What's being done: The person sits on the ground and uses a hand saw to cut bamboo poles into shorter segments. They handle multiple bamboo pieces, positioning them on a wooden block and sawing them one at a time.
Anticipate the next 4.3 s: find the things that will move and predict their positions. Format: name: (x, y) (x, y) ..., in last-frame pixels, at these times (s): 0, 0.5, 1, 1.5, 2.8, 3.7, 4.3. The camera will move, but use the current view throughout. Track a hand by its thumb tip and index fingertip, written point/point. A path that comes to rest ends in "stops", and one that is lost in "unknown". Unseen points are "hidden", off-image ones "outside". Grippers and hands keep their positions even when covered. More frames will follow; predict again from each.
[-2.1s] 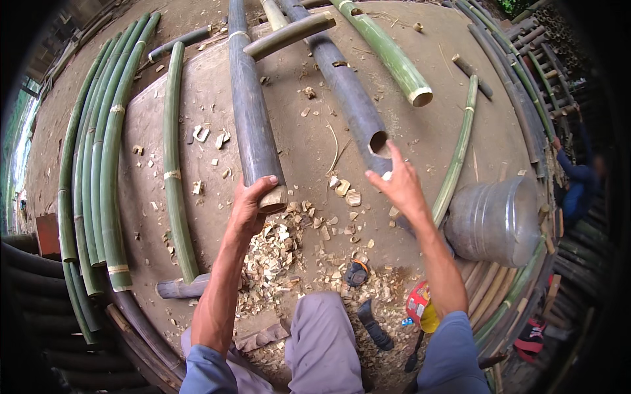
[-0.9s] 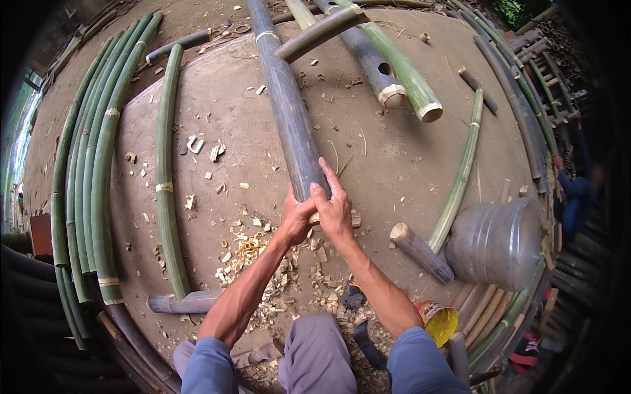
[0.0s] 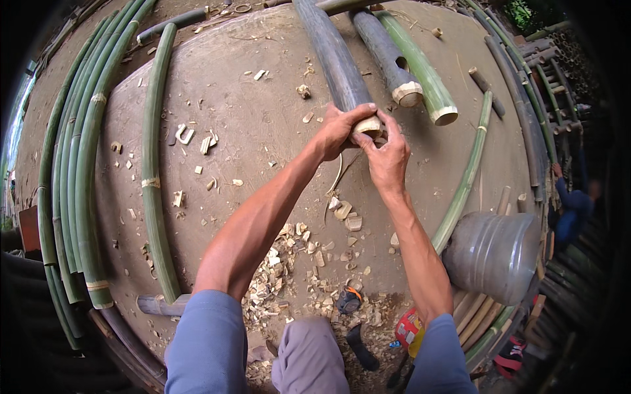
long dark bamboo pole with crosspiece: (330, 49) (338, 34) stops
thin green bamboo pole: (471, 169) (471, 169) (470, 173) (472, 182) (509, 319) hidden hidden
short dark log with pale cut end: (437, 302) (437, 302) (437, 302) (437, 302) (463, 390) outside outside
purple-gray bamboo segment: (133, 345) (133, 345) (133, 345) (133, 345) (133, 345) (127, 341) (138, 332)
left hand: (373, 107)/(364, 107) (271, 242)/(269, 228) (234, 301)/(231, 292) (202, 294)/(194, 280) (196, 294)/(190, 284) (158, 352)/(140, 350) (162, 343)/(146, 344)
right hand: (356, 136)/(377, 110) (421, 217)/(446, 202) (428, 235)/(443, 237) (429, 241)/(442, 243) (480, 366)/(488, 366) (458, 376)/(470, 373) outside/(407, 392)

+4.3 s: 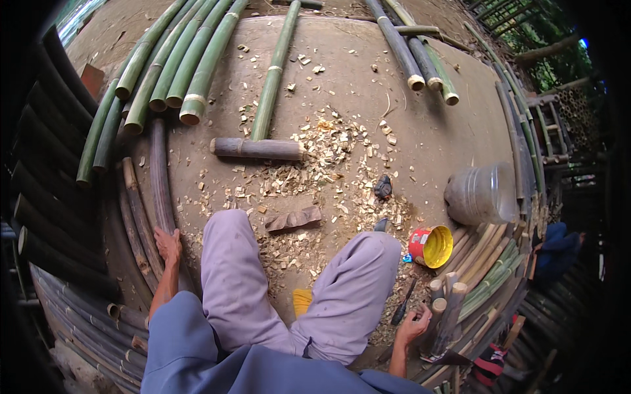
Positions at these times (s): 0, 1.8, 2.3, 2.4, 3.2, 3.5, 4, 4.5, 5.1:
purple-gray bamboo segment: (163, 202) (288, 220) (297, 224) (300, 219) (262, 217) (270, 237) (273, 228) (285, 232) (278, 236)
notched wooden block: (294, 219) (319, 237) (318, 247) stops
hand saw with stars-and-stripes handle: (452, 359) (452, 359) (452, 359) (452, 359) (445, 356) (446, 356) (450, 349) (459, 373) (457, 362)
left hand: (176, 231)/(156, 228) (250, 245)/(254, 216) (249, 250)/(252, 226) (252, 249)/(254, 224) (262, 213)/(256, 207) (270, 239)/(264, 241) (266, 247)/(270, 220) (245, 235)/(257, 203) (279, 252)/(293, 215)
right hand: (415, 312)/(421, 305) (313, 253)/(330, 235) (350, 285)/(356, 279) (371, 308)/(377, 303) (414, 355)/(426, 357) (417, 352)/(432, 354) (413, 356)/(426, 353) (425, 357)/(422, 359) (445, 363)/(442, 362)

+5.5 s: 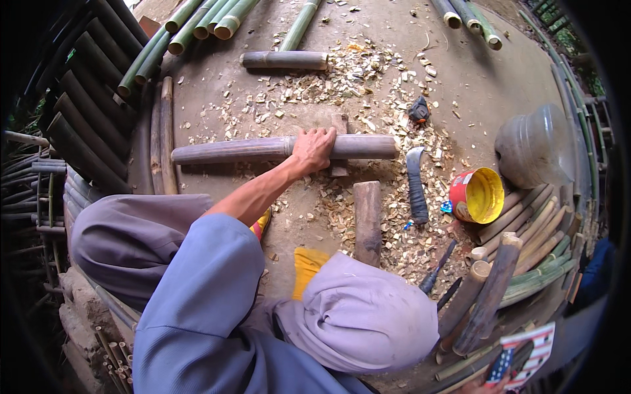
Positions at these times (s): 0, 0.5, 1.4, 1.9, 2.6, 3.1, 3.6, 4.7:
purple-gray bamboo segment: (286, 148) (289, 148) (302, 148) stops
hand saw with stars-and-stripes handle: (557, 340) (423, 144) (403, 160) (401, 163) (396, 181) (395, 174) (402, 145) (428, 159)
left hand: (322, 156)/(328, 134) (406, 205)/(408, 193) (375, 161)/(371, 137) (382, 148)/(365, 142) (384, 149)/(364, 146) (367, 160)/(364, 143) (367, 161)/(365, 141) (363, 152)/(363, 135)
right hand: (498, 377)/(506, 375) (420, 236)/(433, 223) (393, 242)/(409, 223) (386, 253)/(402, 234) (385, 275)/(401, 255) (382, 270)/(397, 251) (386, 238)/(395, 224) (400, 257)/(414, 244)

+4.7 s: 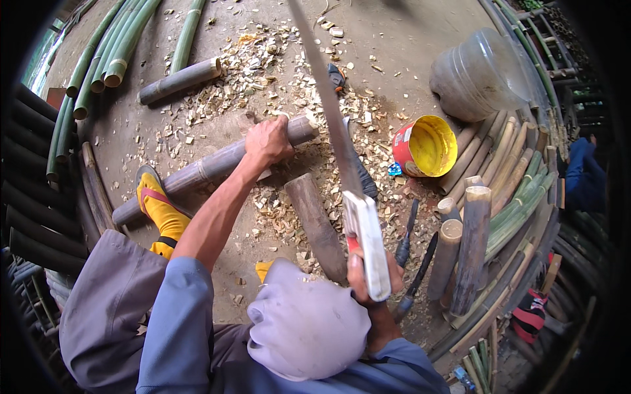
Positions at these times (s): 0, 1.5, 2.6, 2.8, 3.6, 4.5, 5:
hand saw with stars-and-stripes handle: (340, 148) (313, 121) (380, 134) (366, 138) (371, 116) (349, 150) (330, 163)
left hand: (286, 145)/(282, 128) (227, 173)/(221, 151) (163, 171)/(178, 174) (221, 175)/(211, 173) (306, 141)/(303, 129) (296, 148)/(286, 134) (309, 129)/(293, 127)
right hand: (354, 253)/(365, 236) (334, 207)/(342, 208) (379, 248)/(380, 245) (375, 251)/(380, 249) (414, 257)/(418, 256) (362, 256)/(366, 254) (349, 256)/(348, 261)

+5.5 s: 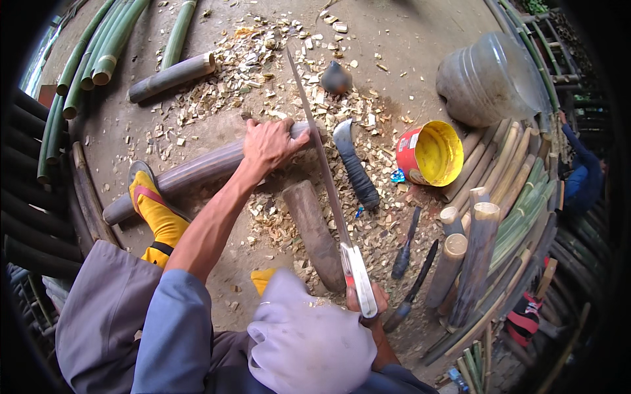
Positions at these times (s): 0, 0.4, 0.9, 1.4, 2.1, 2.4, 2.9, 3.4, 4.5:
hand saw with stars-and-stripes handle: (329, 187) (326, 170) (328, 193) (329, 201) (318, 138) (321, 160) (324, 182) (443, 177) (508, 250)
left hand: (307, 133)/(288, 131) (307, 133)/(286, 134) (304, 133)/(282, 135) (299, 146)/(284, 135) (290, 149)/(285, 133) (288, 148)/(285, 135) (283, 147)/(279, 131) (288, 147)/(285, 126) (174, 198)/(167, 171)
right hand: (350, 289)/(356, 285) (348, 276)/(352, 277) (345, 287)/(349, 281) (347, 291)/(350, 284) (330, 232)/(332, 227) (332, 249)/(335, 241) (333, 267)/(338, 261) (403, 302)/(411, 292) (480, 293)/(495, 278)

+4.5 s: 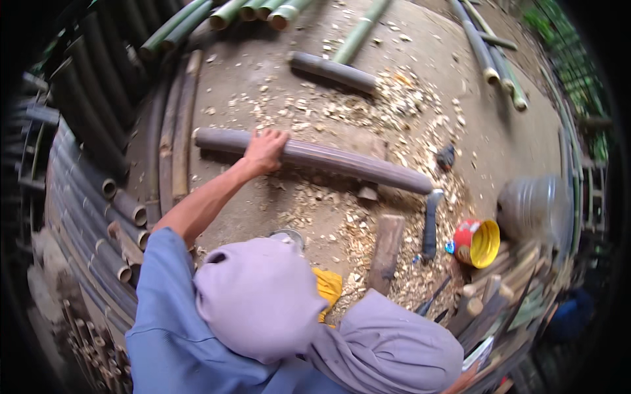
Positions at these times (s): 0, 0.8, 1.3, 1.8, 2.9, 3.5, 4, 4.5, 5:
purple-gray bamboo segment: (315, 156) (320, 154) (346, 162) (471, 183) (495, 115) stops
hand saw with stars-and-stripes handle: (501, 330) (481, 354) stops
brown bamboo segment: (184, 128) (184, 128) (184, 128) (184, 135) (398, 108) (496, 170) (498, 131) stops
brown bamboo segment with chipped node: (169, 138) (169, 138) (169, 138) (169, 138) (169, 138) (173, 139) (166, 157) (202, 136) (470, 175)
left hand: (276, 163)/(286, 138) (281, 165)/(289, 136) (297, 154)/(329, 130) (215, 157)/(200, 133) (328, 172)/(331, 134) (202, 134)/(187, 120) (168, 170)/(151, 160) (203, 152)/(197, 143) (341, 171)/(341, 125)
right hand: (467, 357)/(482, 349) (463, 372)/(482, 364) (409, 273)/(434, 242) (435, 233)/(437, 232) (312, 208)/(338, 176) (477, 159)/(478, 170) (431, 174)/(438, 165) (397, 208)/(401, 197) (359, 208)/(380, 195)

